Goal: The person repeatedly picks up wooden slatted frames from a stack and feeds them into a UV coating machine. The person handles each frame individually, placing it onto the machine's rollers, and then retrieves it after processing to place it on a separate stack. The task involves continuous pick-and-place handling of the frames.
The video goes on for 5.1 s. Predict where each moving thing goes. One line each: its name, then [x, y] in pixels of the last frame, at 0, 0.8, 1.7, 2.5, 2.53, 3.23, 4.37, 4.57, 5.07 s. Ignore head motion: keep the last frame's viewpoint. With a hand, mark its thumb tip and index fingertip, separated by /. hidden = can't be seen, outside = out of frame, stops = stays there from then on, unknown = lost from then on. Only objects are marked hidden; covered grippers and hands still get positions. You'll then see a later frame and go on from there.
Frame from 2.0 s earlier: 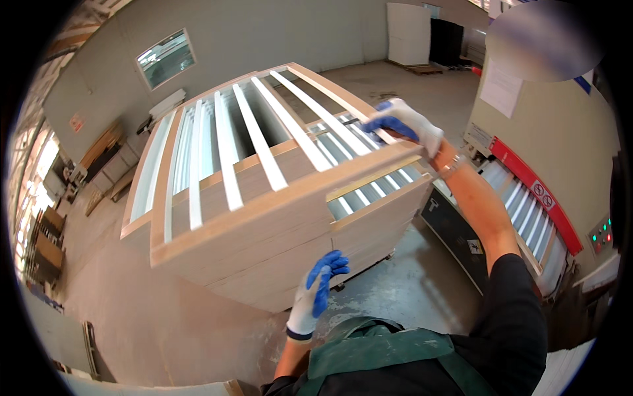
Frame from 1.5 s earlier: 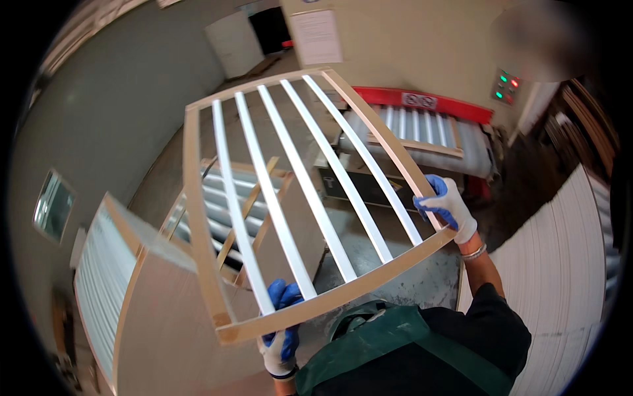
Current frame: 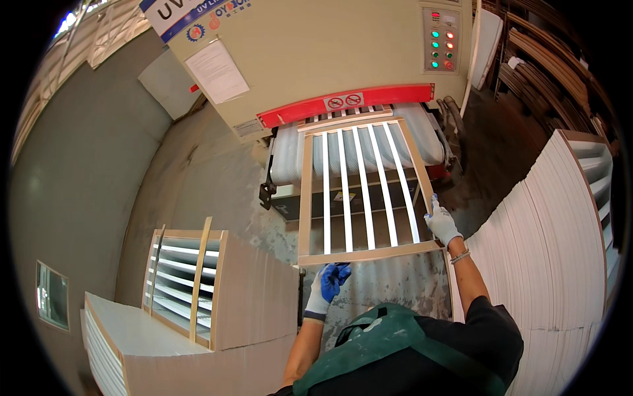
wooden frame with white slats: [363, 188] [366, 159] [340, 122] [340, 122] [340, 122] [340, 122] [340, 122] hidden hidden
wooden frame with white slats: [104, 351] [104, 351] [104, 387] [121, 352] [128, 351] [364, 240] [350, 189] [344, 187] [345, 169]
left hand: [332, 265]/[343, 259] [305, 314]/[314, 304] [231, 355]/[231, 342] outside outside [319, 333]/[341, 325] [326, 298]/[341, 289] [322, 320]/[336, 311] [303, 351]/[315, 337]
right hand: [427, 215]/[435, 195] [422, 181]/[424, 161] [103, 332]/[105, 321] [251, 254]/[243, 227] [272, 256]/[262, 229] [445, 263]/[446, 244] [429, 228]/[436, 202] [426, 218]/[433, 193] [415, 187]/[412, 171]

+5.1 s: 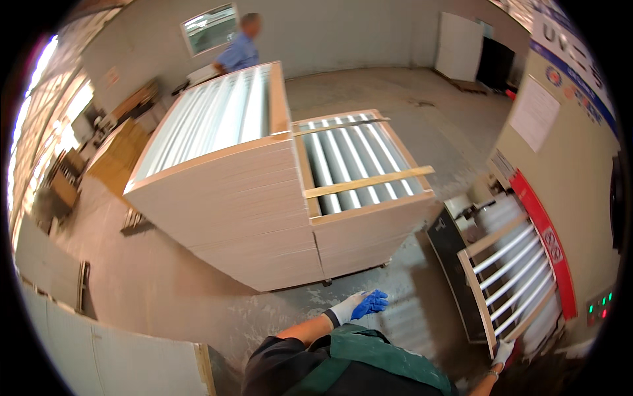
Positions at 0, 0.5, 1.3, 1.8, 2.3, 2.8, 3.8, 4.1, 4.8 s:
wooden frame with white slats: [512, 279] [526, 241] [526, 241] [526, 241] [526, 241] [526, 241] hidden hidden hidden
wooden frame with white slats: [210, 119] [210, 119] [231, 123] [399, 171] [473, 279] [484, 282] [491, 267] [492, 262] [503, 231]
left hand: [375, 289]/[386, 295] [338, 276]/[351, 282] [299, 253]/[313, 244] [324, 282]/[332, 261] [394, 284]/[395, 295] [420, 281]/[420, 296] [385, 283]/[391, 291] [367, 273]/[375, 281] [321, 254]/[331, 259]
right hand: [500, 341]/[510, 335] [516, 262]/[522, 257] [327, 115]/[331, 121] [481, 267]/[486, 252] [457, 356]/[467, 355] [467, 349]/[474, 349] [486, 328]/[502, 324] [492, 320]/[507, 316] [320, 128]/[321, 132]

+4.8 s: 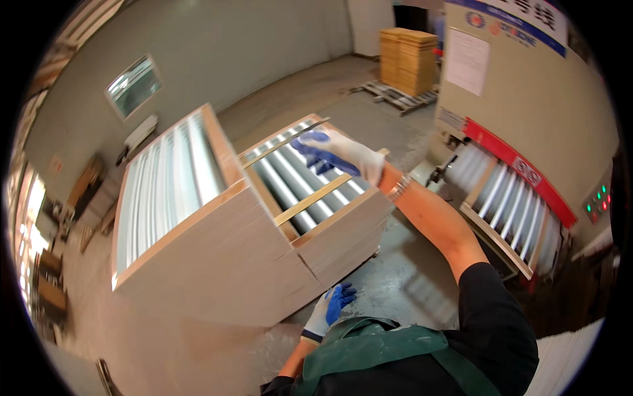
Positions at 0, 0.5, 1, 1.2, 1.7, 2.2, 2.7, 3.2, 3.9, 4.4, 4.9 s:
wooden frame with white slats: [168, 188] [175, 180] [310, 179] [381, 180] [479, 232] [487, 236] [491, 222] [490, 214] [493, 191] stops
wooden frame with white slats: hidden hidden [177, 169] [177, 169] [177, 169] [177, 169] [177, 169] [177, 169] [177, 169] [162, 179] [209, 185]
left hand: [337, 286]/[349, 286] [321, 283]/[334, 281] [275, 315]/[280, 269] [330, 295]/[331, 266] [406, 272]/[412, 271] [427, 262]/[432, 270] [432, 254]/[439, 259] [394, 271]/[401, 276] [355, 271]/[367, 272] [310, 273]/[321, 268] [225, 297]/[238, 264]
right hand: [301, 145]/[300, 149] [229, 175]/[237, 178] [405, 187]/[402, 180] [461, 236]/[461, 218] [486, 315]/[497, 305] [491, 308]/[502, 301] [499, 289]/[514, 280] [504, 275]/[516, 267] [490, 203]/[499, 195] [211, 158]/[230, 157] [319, 156]/[318, 153]

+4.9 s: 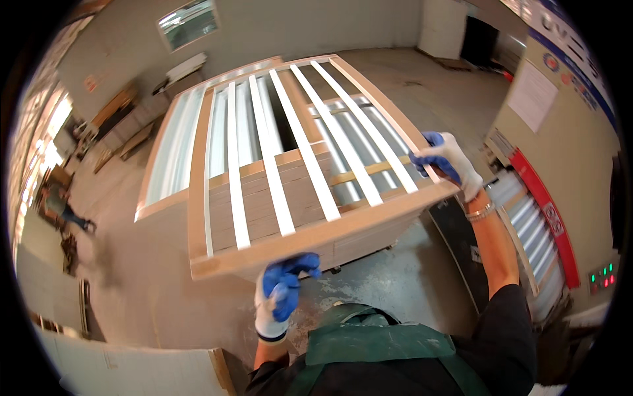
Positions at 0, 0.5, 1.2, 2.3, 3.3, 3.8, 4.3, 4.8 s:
wooden frame with white slats: [302, 148] [488, 212] [503, 256] [505, 255] [532, 236] stops
wooden frame with white slats: [213, 134] [213, 134] [213, 134] [213, 134] [213, 134] [241, 76] [428, 138] [445, 225]
left hand: [281, 283]/[297, 244] [390, 260]/[401, 262] [440, 230]/[442, 249] [420, 249]/[423, 261] [311, 190]/[328, 188] [221, 162]/[251, 145] [295, 176]/[321, 182] [325, 207]/[338, 227]
right hand: [417, 153]/[414, 149] [502, 307]/[513, 292] [480, 336]/[489, 336] [500, 317]/[516, 316] [307, 61]/[312, 65] [337, 70]/[339, 75] [479, 240]/[484, 231] [424, 336]/[435, 335]

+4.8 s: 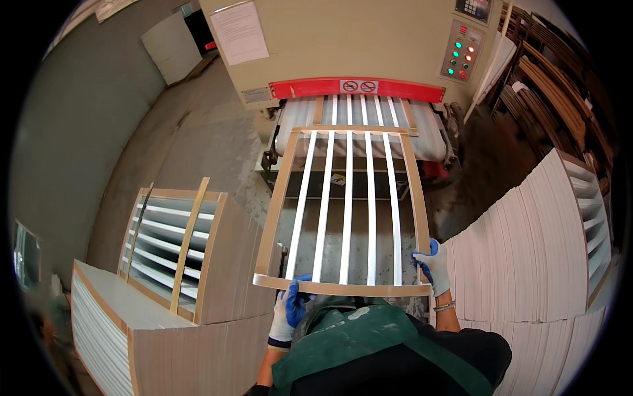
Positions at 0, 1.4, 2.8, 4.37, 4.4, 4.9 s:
wooden frame with white slats: [348, 205] [352, 166] [356, 118] stops
wooden frame with white slats: [99, 337] [99, 337] [96, 359] [301, 204] [299, 203] [302, 172]
left hand: [293, 284]/[309, 280] [313, 244]/[325, 241] [211, 359]/[213, 343] [236, 274]/[253, 281] [235, 272]/[253, 280] [237, 243]/[253, 251]
right hand: [414, 254]/[418, 246] [409, 200]/[418, 182] [111, 319]/[120, 303] [376, 279]/[390, 268] [374, 277]/[388, 267] [374, 247]/[391, 238]

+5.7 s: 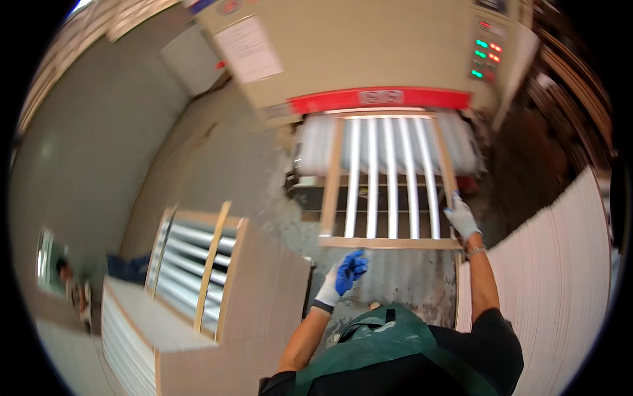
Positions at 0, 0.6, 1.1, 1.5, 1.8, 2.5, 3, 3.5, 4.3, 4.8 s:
wooden frame with white slats: [390, 176] [402, 161] [316, 237] [316, 237] [316, 237] [316, 237] [316, 237] [316, 237] hidden hidden
wooden frame with white slats: [129, 351] [129, 351] [129, 351] [128, 353] [147, 338] [218, 222] [276, 218] [281, 193] [279, 163] [254, 160]
left hand: [347, 256]/[361, 254] [289, 311]/[302, 300] [238, 355]/[245, 338] outside/[206, 380] outside [170, 296]/[186, 295] [215, 276]/[234, 280] [227, 252]/[244, 255] [222, 254]/[237, 251] [175, 292]/[187, 283]
right hand: [447, 209]/[454, 191] [453, 180]/[457, 163] [160, 270]/[166, 268] [137, 321]/[143, 318] [169, 292]/[172, 289] [281, 291]/[290, 279] [335, 293]/[343, 283] [343, 256]/[355, 246] [349, 205]/[365, 182] [315, 172]/[326, 150]

